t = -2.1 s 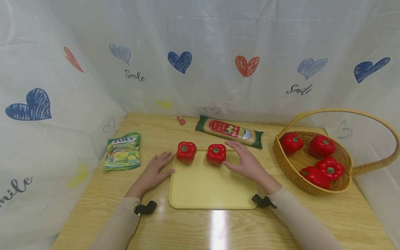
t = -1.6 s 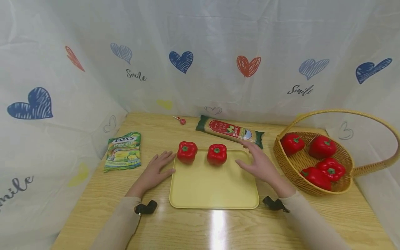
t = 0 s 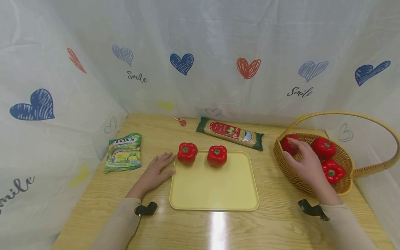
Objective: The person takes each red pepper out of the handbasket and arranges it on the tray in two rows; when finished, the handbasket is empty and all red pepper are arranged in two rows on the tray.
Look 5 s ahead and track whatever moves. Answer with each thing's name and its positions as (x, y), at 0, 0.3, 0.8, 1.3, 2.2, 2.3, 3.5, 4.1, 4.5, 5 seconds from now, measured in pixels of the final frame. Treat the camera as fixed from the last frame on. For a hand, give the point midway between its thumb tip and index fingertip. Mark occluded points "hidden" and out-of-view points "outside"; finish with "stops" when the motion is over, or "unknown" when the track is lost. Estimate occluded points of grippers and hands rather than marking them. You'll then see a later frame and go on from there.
red bell pepper: (290, 144) (290, 144) (290, 144) (292, 144) (292, 145) (292, 145) (297, 147) (299, 148) (298, 148) (293, 149)
right hand: (286, 147) (292, 144) (294, 140) (294, 138) (290, 141) (290, 141) (296, 143) (298, 143) (296, 142) (291, 144)

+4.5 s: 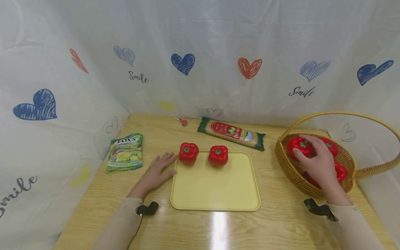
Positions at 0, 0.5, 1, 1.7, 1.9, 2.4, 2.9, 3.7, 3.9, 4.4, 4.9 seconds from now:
red bell pepper: (299, 149) (294, 150) (283, 153) (269, 158) (266, 159) (257, 160) (249, 159) (245, 157) stops
right hand: (298, 142) (292, 145) (281, 150) (266, 156) (263, 157) (254, 158) (246, 157) (241, 155) stops

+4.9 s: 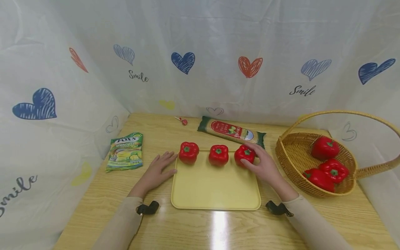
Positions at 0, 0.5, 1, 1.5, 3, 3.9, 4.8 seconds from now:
red bell pepper: (319, 179) (319, 179) (319, 179) (319, 179) (318, 177) (312, 171) (309, 170)
right hand: (242, 152) (246, 153) (254, 156) (267, 156) (312, 168) (309, 167) (305, 168)

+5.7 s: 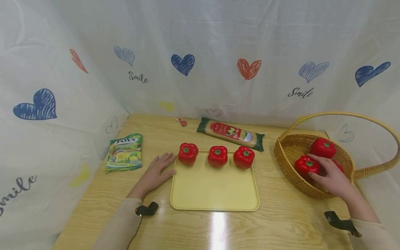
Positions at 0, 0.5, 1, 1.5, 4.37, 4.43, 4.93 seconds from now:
red bell pepper: (308, 166) (309, 168) (309, 167) (308, 166) (277, 168) (275, 168) (266, 172)
right hand: (308, 165) (306, 164) (306, 165) (306, 162) (273, 166) (271, 166) (262, 171)

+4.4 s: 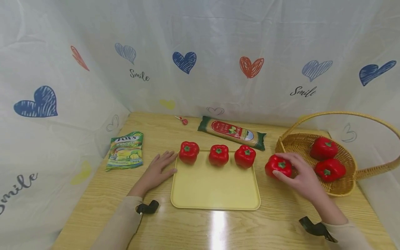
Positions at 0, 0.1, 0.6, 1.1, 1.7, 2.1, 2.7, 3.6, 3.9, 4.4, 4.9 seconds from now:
red bell pepper: (279, 167) (277, 168) (268, 171) (259, 175) (248, 176) (242, 175) (227, 175) (206, 174) (199, 174) (191, 174) (188, 174)
right hand: (274, 165) (273, 166) (263, 170) (254, 173) (243, 174) (235, 175) (221, 176) (199, 175) (192, 174) (184, 174) (181, 175)

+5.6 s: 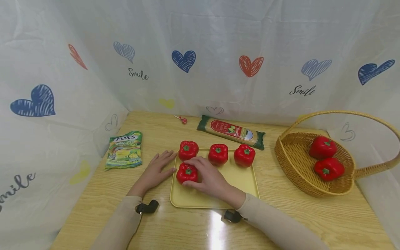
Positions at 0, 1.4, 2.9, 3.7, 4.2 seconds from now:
right hand: (181, 174) (201, 172) (240, 163) (269, 153) (284, 148)

